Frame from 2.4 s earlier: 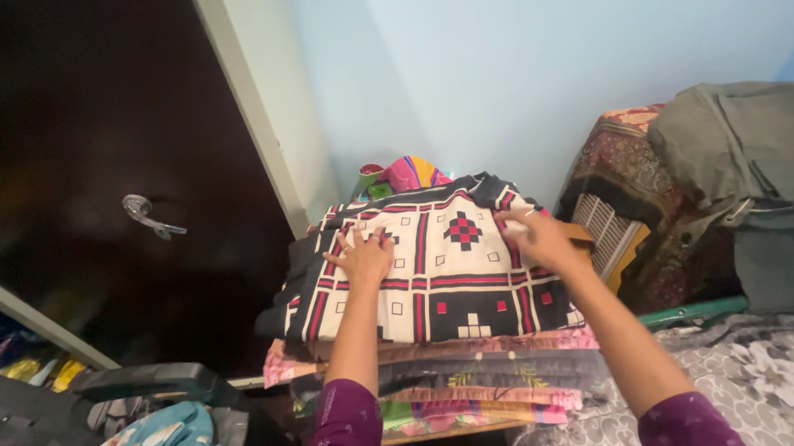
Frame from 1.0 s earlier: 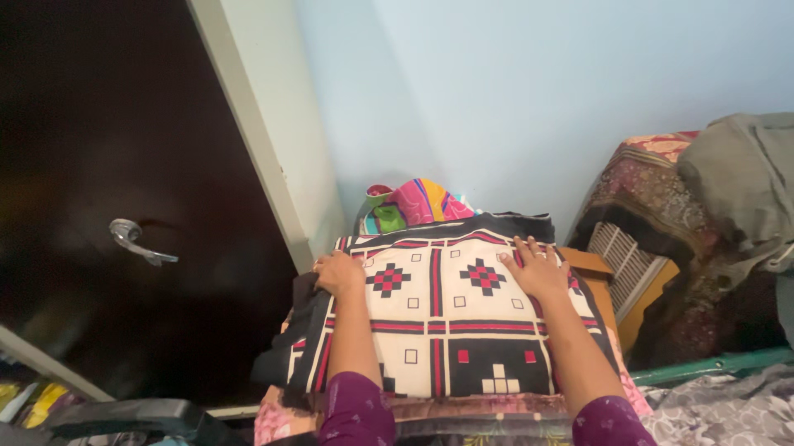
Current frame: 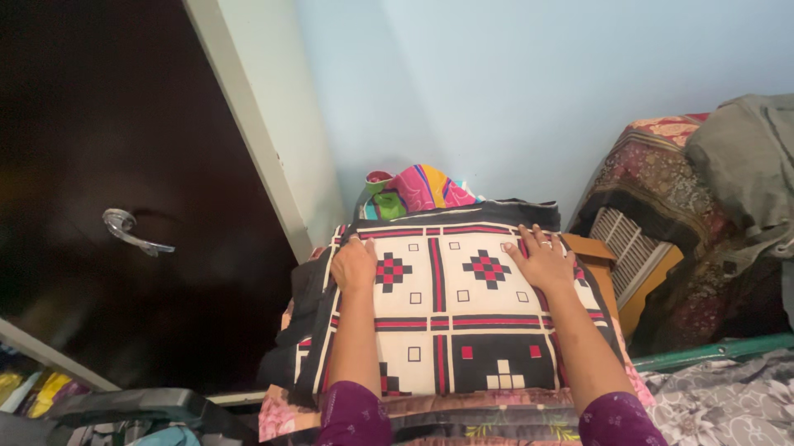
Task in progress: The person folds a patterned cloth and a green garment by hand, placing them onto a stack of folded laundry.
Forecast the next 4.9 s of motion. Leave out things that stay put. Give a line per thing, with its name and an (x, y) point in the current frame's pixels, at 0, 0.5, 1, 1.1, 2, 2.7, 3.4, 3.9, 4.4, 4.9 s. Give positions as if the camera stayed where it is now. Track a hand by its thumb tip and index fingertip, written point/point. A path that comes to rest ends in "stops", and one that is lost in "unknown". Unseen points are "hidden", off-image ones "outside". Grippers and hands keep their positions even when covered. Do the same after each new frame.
cream, black and red patterned cloth: (447, 304) (449, 302) (446, 299) (446, 300) (446, 303) (448, 304) (449, 303) (458, 306) stops
left hand: (369, 239)/(357, 241) (375, 242)/(353, 233) (374, 242)/(354, 235) (374, 242)/(354, 235) (370, 244)/(351, 236) (371, 243)/(351, 236) (372, 244)/(352, 237) (370, 246)/(347, 240) (408, 246)/(398, 234) (439, 258)/(417, 240)
right hand: (506, 247)/(523, 226) (505, 246)/(522, 226) (513, 237)/(530, 225) (515, 237)/(534, 226) (483, 231)/(501, 217) (487, 227)/(506, 215) (470, 242)/(492, 220) (427, 289)/(446, 254) (435, 286)/(450, 255) (442, 285)/(454, 256)

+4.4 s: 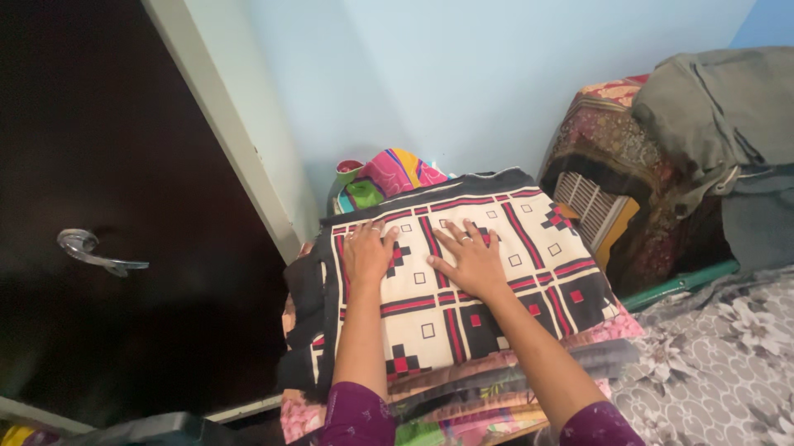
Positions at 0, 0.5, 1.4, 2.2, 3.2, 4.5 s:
left hand: (395, 229)/(381, 220) (427, 235)/(402, 222) (440, 247)/(414, 229) (448, 249)/(421, 233) (449, 247)/(423, 230) (454, 243)/(427, 226)
right hand: (429, 262)/(437, 231) (435, 260)/(442, 230) (460, 267)/(465, 233) (527, 257)/(546, 230) (537, 266)/(545, 232) (542, 259)/(558, 231)

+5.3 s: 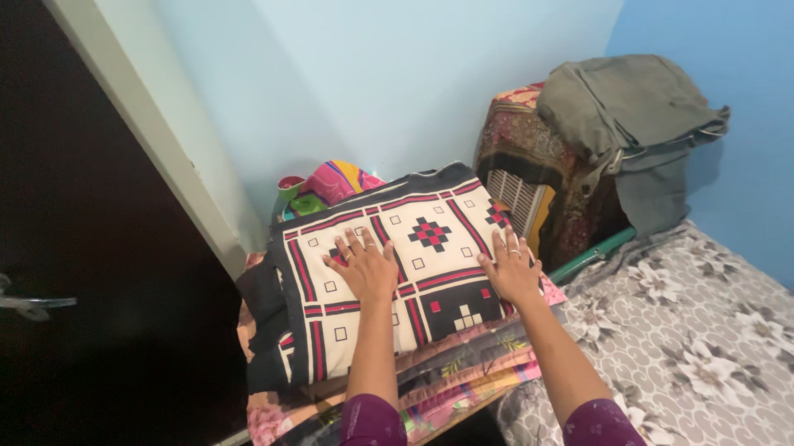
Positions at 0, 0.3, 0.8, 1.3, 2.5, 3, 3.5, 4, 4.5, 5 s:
left hand: (389, 244)/(362, 230) (389, 240)/(362, 228) (389, 240)/(362, 226) (388, 240)/(361, 226) (388, 241)/(360, 229) (389, 246)/(361, 233) (382, 253)/(363, 244) (457, 261)/(454, 265) (553, 293)/(544, 300) (615, 348)/(605, 352)
right hand: (480, 258)/(497, 231) (483, 261)/(500, 235) (485, 262)/(501, 237) (483, 263)/(501, 236) (557, 317)/(574, 295) (590, 348)/(609, 324) (632, 372)/(653, 350) (670, 397)/(691, 377) (740, 440)/(763, 423) outside

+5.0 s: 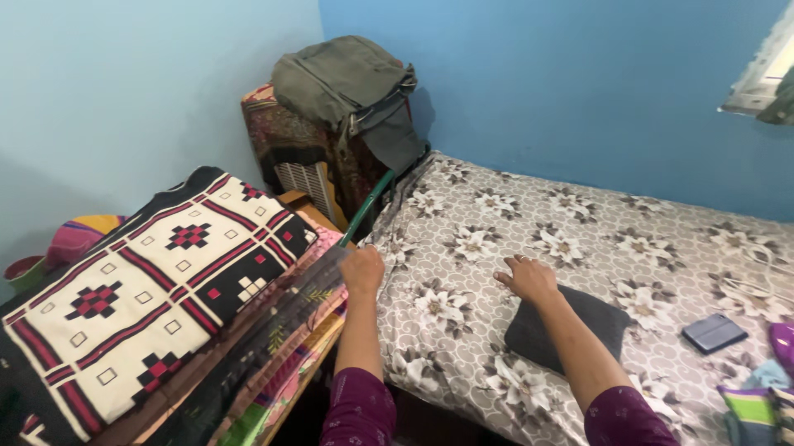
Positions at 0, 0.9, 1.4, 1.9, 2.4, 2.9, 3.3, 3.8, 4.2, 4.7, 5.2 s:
left hand: (371, 252)/(369, 259) (478, 272)/(477, 278) (522, 277)/(519, 281) (553, 286)/(551, 292) (593, 296)/(588, 302) (628, 313)/(623, 317) (651, 326)/(645, 329) (689, 327)/(684, 330) (710, 331)/(705, 335) (715, 336)/(709, 340) (736, 347)/(730, 350)
right hand: (494, 274)/(506, 261) (586, 293)/(598, 278) (621, 305)/(633, 292) (655, 322)/(670, 308) (693, 342)/(709, 329) (729, 367)/(751, 351) (754, 386)/(774, 377) outside outside outside outside

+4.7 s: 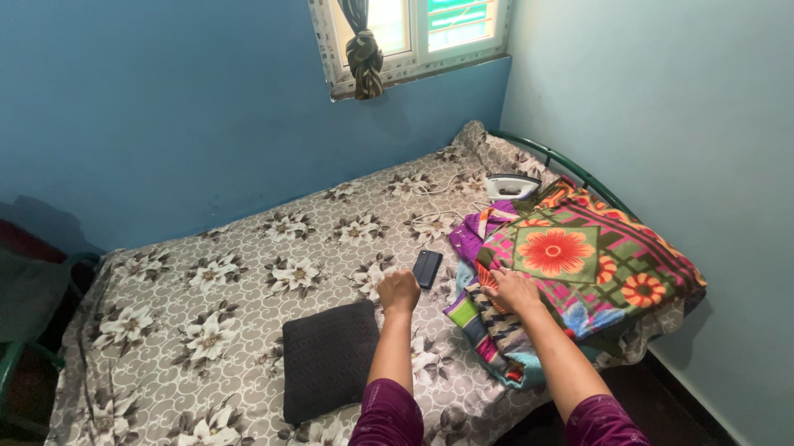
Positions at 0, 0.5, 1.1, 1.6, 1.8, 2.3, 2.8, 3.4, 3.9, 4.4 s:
left hand: (407, 278)/(407, 282) (421, 277)/(421, 280) (458, 284)/(459, 288) (490, 290)/(487, 294) (496, 292)/(495, 296) (511, 287)/(509, 291) (515, 269)/(515, 273) (510, 258)/(510, 261) (527, 255)/(526, 259) (540, 264)/(540, 268)
right hand: (482, 289)/(494, 270) (497, 285)/(504, 264) (538, 288)/(544, 270) (572, 297)/(578, 279) (580, 298)/(586, 280) (590, 298)/(596, 279) (587, 290)/(596, 274) (581, 276)/(587, 258) (600, 263)/(602, 247) (616, 263)/(615, 245)

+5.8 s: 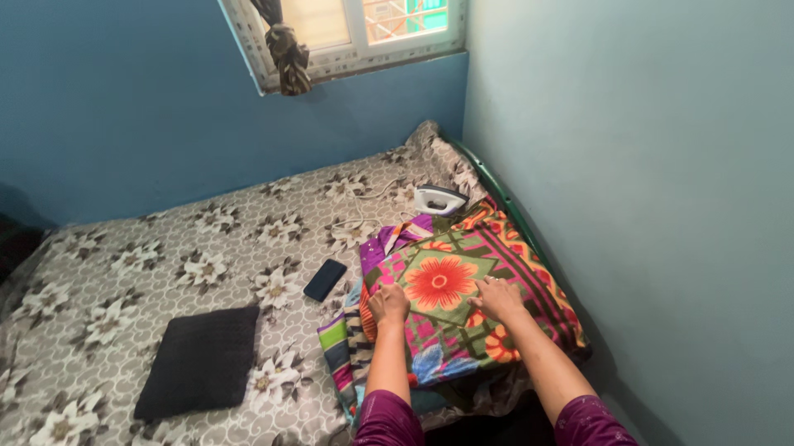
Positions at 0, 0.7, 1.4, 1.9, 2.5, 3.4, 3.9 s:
green floral blanket: (462, 291) (462, 291) (460, 307) (463, 303) (430, 293) (472, 296) (468, 305)
left hand: (397, 291)/(396, 296) (405, 299)/(404, 311) (405, 346)/(382, 344) (407, 345)/(375, 341) (394, 310)/(399, 322) (393, 297)/(392, 298) (394, 332)/(377, 343)
right hand: (468, 302)/(478, 282) (486, 297)/(493, 279) (523, 295)/(539, 271) (520, 287)/(515, 283) (436, 328)/(429, 288) (528, 271)/(526, 274) (525, 286)/(527, 288)

